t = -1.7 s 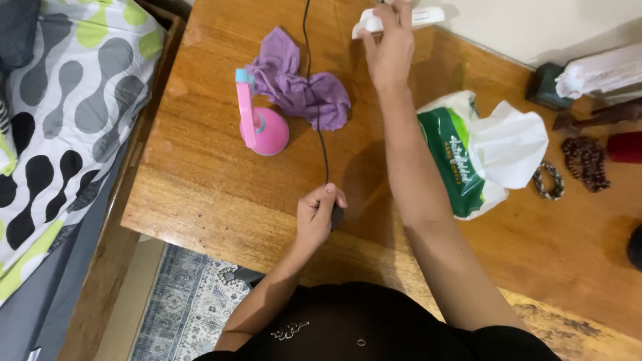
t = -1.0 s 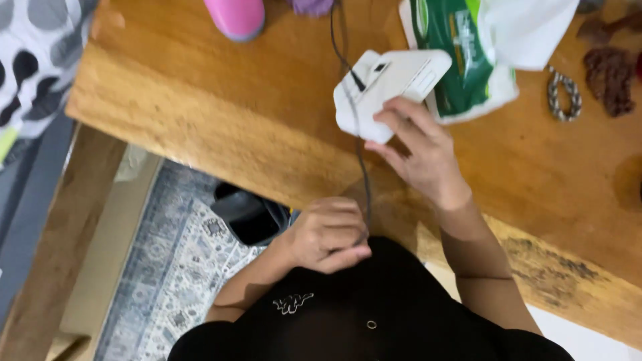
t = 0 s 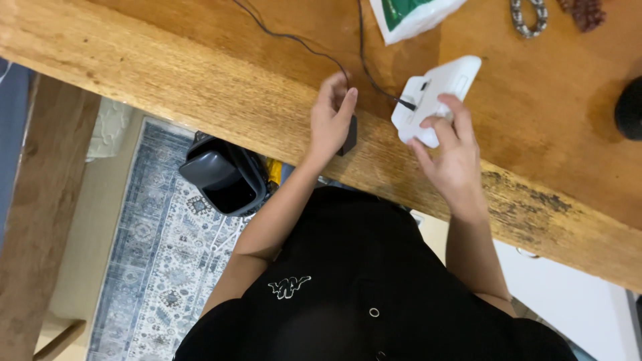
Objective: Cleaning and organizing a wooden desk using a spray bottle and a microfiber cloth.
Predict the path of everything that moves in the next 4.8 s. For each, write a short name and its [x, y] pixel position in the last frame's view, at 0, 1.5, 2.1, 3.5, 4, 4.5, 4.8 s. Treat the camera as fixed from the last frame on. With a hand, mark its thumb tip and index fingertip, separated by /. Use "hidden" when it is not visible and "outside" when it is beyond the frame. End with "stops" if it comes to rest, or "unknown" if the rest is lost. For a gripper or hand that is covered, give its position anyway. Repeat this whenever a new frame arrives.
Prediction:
white router: [437, 100] [471, 91] stops
black power adapter with cord: [348, 135] [370, 117] [414, 54] [387, 126] [386, 87] [381, 63] [336, 77]
left hand: [353, 92]/[347, 78] [358, 126]/[351, 125] [351, 135]/[352, 151] [384, 106]/[352, 149] [375, 143]/[378, 121] [373, 125]/[363, 125] [330, 101]/[342, 92]
right hand: [412, 137]/[424, 124] [367, 119]/[369, 91] [445, 11]/[421, 12] [391, 102]/[393, 80] [351, 115]/[409, 40] [367, 89]/[381, 17] [348, 58]/[328, 37]

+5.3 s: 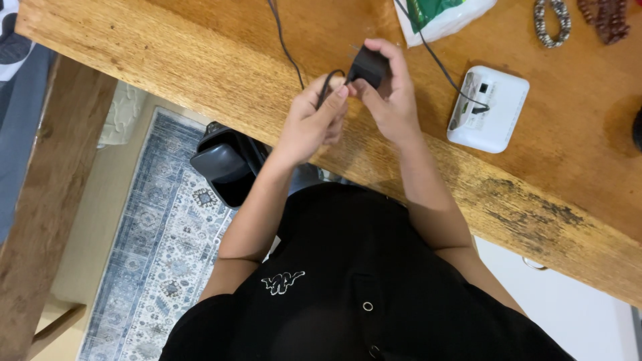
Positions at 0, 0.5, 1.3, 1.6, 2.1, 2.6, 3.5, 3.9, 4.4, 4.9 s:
black power adapter with cord: [367, 68] [367, 71] [293, 34] [334, 58] [324, 45] [326, 38] [344, 36] [349, 51] [329, 60] [305, 41]
left hand: [341, 90]/[351, 93] [352, 95]/[346, 125] [262, 63]/[270, 98] [315, 86]/[319, 108] [320, 75]/[345, 82] [324, 63]/[349, 71] [320, 67]/[317, 105] [350, 83]/[356, 100] [347, 78]/[342, 118] [332, 59]/[336, 98]
right hand: [356, 87]/[367, 45] [351, 101]/[376, 31] [369, 95]/[399, 103] [383, 43]/[381, 45] [338, 83]/[342, 63] [350, 104]/[339, 101] [376, 89]/[353, 78] [379, 77]/[363, 101] [378, 70]/[373, 95] [370, 90]/[378, 81]

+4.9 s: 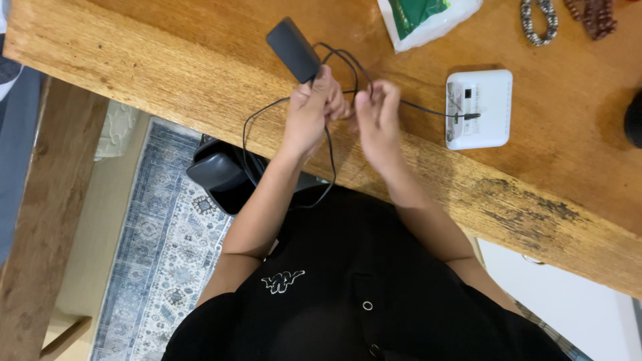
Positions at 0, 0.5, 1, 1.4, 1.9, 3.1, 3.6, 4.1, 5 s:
black power adapter with cord: [294, 50] [238, 41] [293, 59] [263, 52] [220, 53] [298, 76] [298, 72] [296, 70] [318, 81]
left hand: [320, 67]/[326, 104] [272, 54]/[288, 88] [319, 83]/[328, 108] [298, 74]/[310, 96] [254, 65]/[275, 87] [326, 90]/[337, 117] [333, 87]/[354, 99] [315, 76]/[322, 114] [340, 97]/[343, 122]
right hand: [360, 95]/[369, 86] [350, 132]/[355, 147] [392, 78]/[369, 60] [376, 86]/[379, 78] [434, 93]/[440, 86] [344, 99]/[341, 98] [333, 111]/[334, 88] [371, 94]/[372, 72] [372, 74]/[364, 93]

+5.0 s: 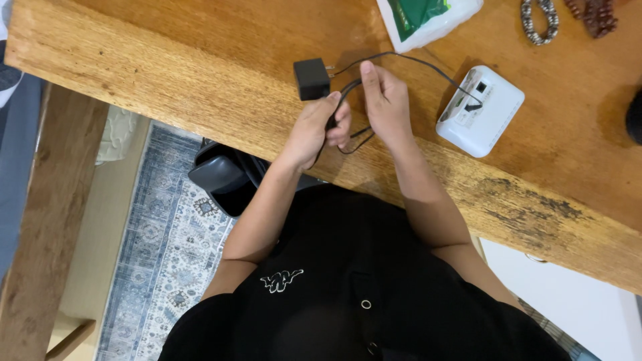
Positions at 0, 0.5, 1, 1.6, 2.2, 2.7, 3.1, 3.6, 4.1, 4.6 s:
black power adapter with cord: [312, 78] [265, 66] [240, 59] [274, 72] [300, 100] [308, 80] [325, 85] [323, 83] [311, 83] [327, 92]
left hand: [335, 93]/[338, 118] [290, 68]/[302, 103] [267, 56]/[287, 84] [325, 89]/[328, 110] [354, 116]/[355, 103] [334, 95]/[336, 121] [343, 101]/[343, 131] [344, 96]/[357, 125] [342, 95]/[347, 130] [343, 102]/[344, 135]
right hand: [366, 69]/[359, 89] [365, 95]/[330, 99] [359, 125]/[370, 128] [369, 65]/[377, 64] [354, 77]/[336, 51] [349, 95]/[365, 46] [358, 92]/[336, 74] [348, 98]/[347, 80] [366, 88]/[355, 72] [347, 100]/[351, 89]

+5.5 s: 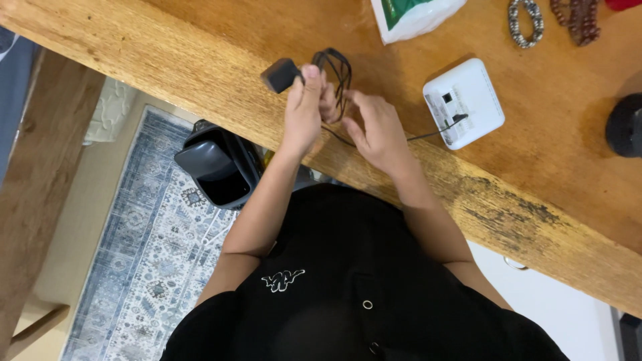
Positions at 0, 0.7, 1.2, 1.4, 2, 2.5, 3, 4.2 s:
white router: [463, 103] [463, 103] [463, 103] [463, 103] [463, 103] [469, 122] [465, 133] [447, 107]
black power adapter with cord: [281, 75] [322, 84] [363, 111] [373, 103] [387, 93] [394, 88] [454, 90] [475, 116]
left hand: [304, 65]/[323, 88] [353, 95]/[357, 120] [403, 135]/[404, 126] [409, 126]/[414, 113] [430, 103]/[433, 100] [430, 110]/[434, 98] [461, 137]/[473, 121] [439, 140]/[439, 127]
right hand: [344, 121]/[348, 91] [392, 90]/[404, 101] [421, 68]/[415, 78] [436, 84]/[427, 67] [456, 93]/[454, 68] [443, 86]/[437, 76] [487, 112]/[490, 110] [482, 138]/[480, 133]

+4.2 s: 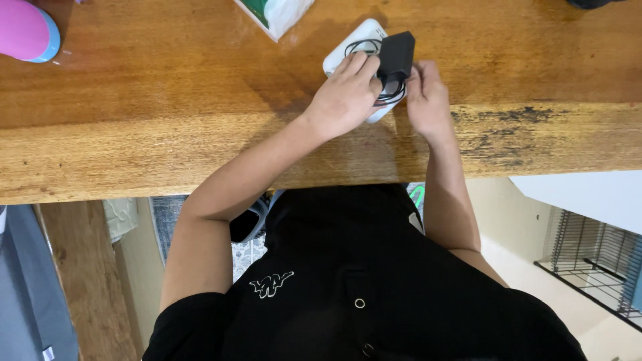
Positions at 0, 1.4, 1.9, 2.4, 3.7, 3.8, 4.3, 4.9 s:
white router: [361, 66] [356, 67] [351, 66] [352, 65] [356, 74] [350, 79] [297, 113] [259, 121]
black power adapter with cord: [395, 57] [393, 66] [387, 67] [381, 75] [370, 73] [370, 73] [307, 118] [259, 111]
left hand: [375, 99]/[367, 87] [380, 105]/[371, 89] [379, 97]/[368, 87] [372, 91]/[369, 44] [340, 103]/[339, 92] [334, 108]/[333, 97] [289, 145]/[289, 143] [247, 151]/[233, 127]
right hand: [412, 74]/[409, 70] [393, 80]/[400, 52] [393, 68]/[396, 48] [396, 62]/[387, 52] [356, 124]/[411, 55] [356, 128]/[402, 64] [320, 157]/[335, 94] [291, 159]/[297, 102]

